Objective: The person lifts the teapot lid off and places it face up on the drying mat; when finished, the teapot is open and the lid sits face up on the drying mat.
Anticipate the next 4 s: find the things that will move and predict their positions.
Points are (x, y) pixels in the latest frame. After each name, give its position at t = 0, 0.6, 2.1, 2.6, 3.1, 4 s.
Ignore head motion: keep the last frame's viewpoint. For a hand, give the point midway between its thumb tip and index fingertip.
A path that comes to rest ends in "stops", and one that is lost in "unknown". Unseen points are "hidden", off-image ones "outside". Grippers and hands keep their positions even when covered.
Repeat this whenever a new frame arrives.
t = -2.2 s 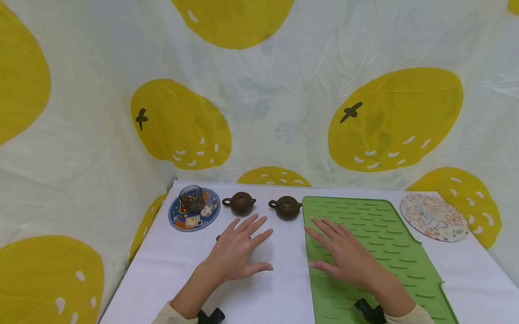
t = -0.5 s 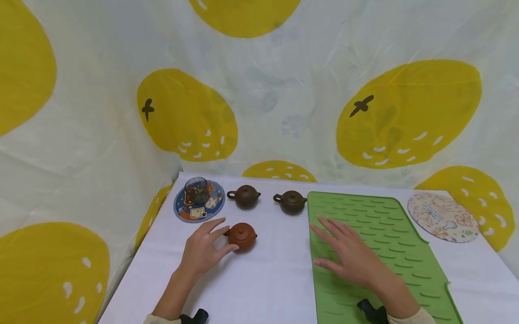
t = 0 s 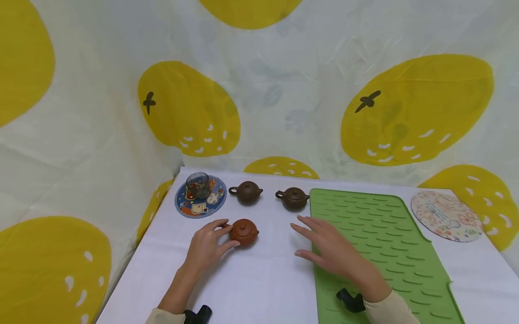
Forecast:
red clay teapot lid: (243, 228) (243, 228) (246, 222) (287, 216) (319, 248) (329, 276)
right hand: (298, 240) (257, 234) (252, 231) (293, 222) (325, 249) (332, 274)

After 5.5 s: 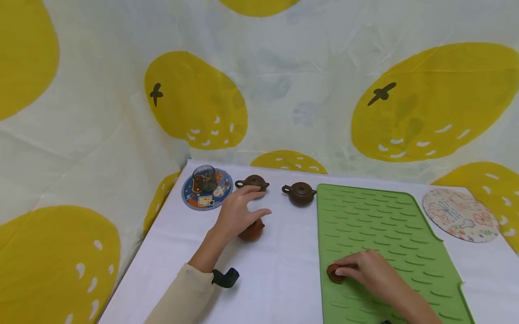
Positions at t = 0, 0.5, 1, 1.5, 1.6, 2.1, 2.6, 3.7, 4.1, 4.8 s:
left hand: (272, 204) (298, 193) stops
right hand: (340, 273) (339, 273) (340, 273) (339, 274) (340, 274) (342, 272) (335, 247) (305, 194) (306, 197) (310, 188)

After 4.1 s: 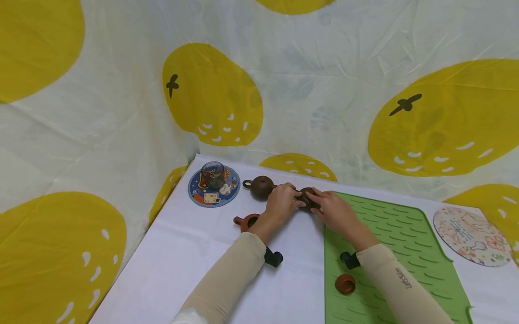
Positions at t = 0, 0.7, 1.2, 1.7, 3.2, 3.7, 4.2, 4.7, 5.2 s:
dark brown teapot lid: (309, 193) (316, 189) (333, 196) (341, 220) (341, 244) stops
left hand: (309, 199) (309, 199) (309, 200) (309, 200) (309, 199) (309, 199) (309, 201) (305, 193) (271, 185)
right hand: (315, 202) (321, 194) (341, 199) (347, 223) (348, 242) stops

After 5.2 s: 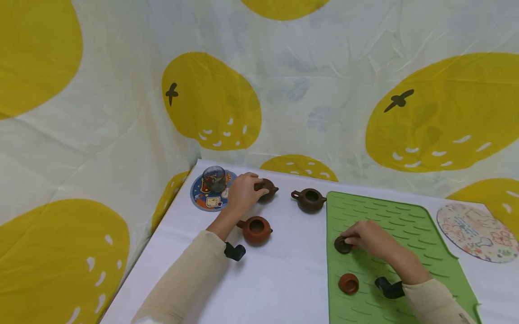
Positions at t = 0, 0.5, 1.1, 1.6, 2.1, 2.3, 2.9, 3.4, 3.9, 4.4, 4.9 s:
dark brown teapot lid: (264, 184) (264, 184) (264, 184) (264, 184) (264, 184) (264, 184) (264, 184) (261, 185) (262, 185) (262, 184) (277, 173)
left hand: (271, 186) (262, 190) stops
right hand: (349, 242) (349, 242) (349, 242) (346, 240) (315, 204) (296, 191) (267, 191) (266, 196) (266, 195) (266, 192) (282, 177)

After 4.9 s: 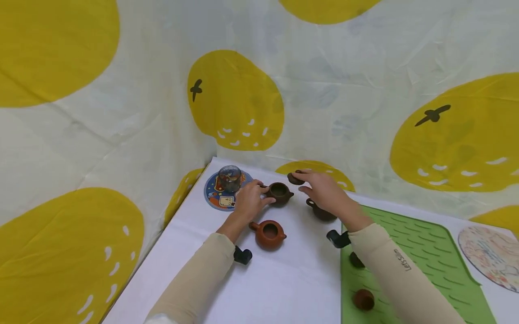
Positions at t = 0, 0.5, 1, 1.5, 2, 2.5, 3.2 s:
dark brown teapot lid: (295, 178) (345, 182) (363, 211) (362, 234) stops
right hand: (302, 182) (353, 184) (373, 210) (371, 232) (371, 230) (372, 227) (373, 226)

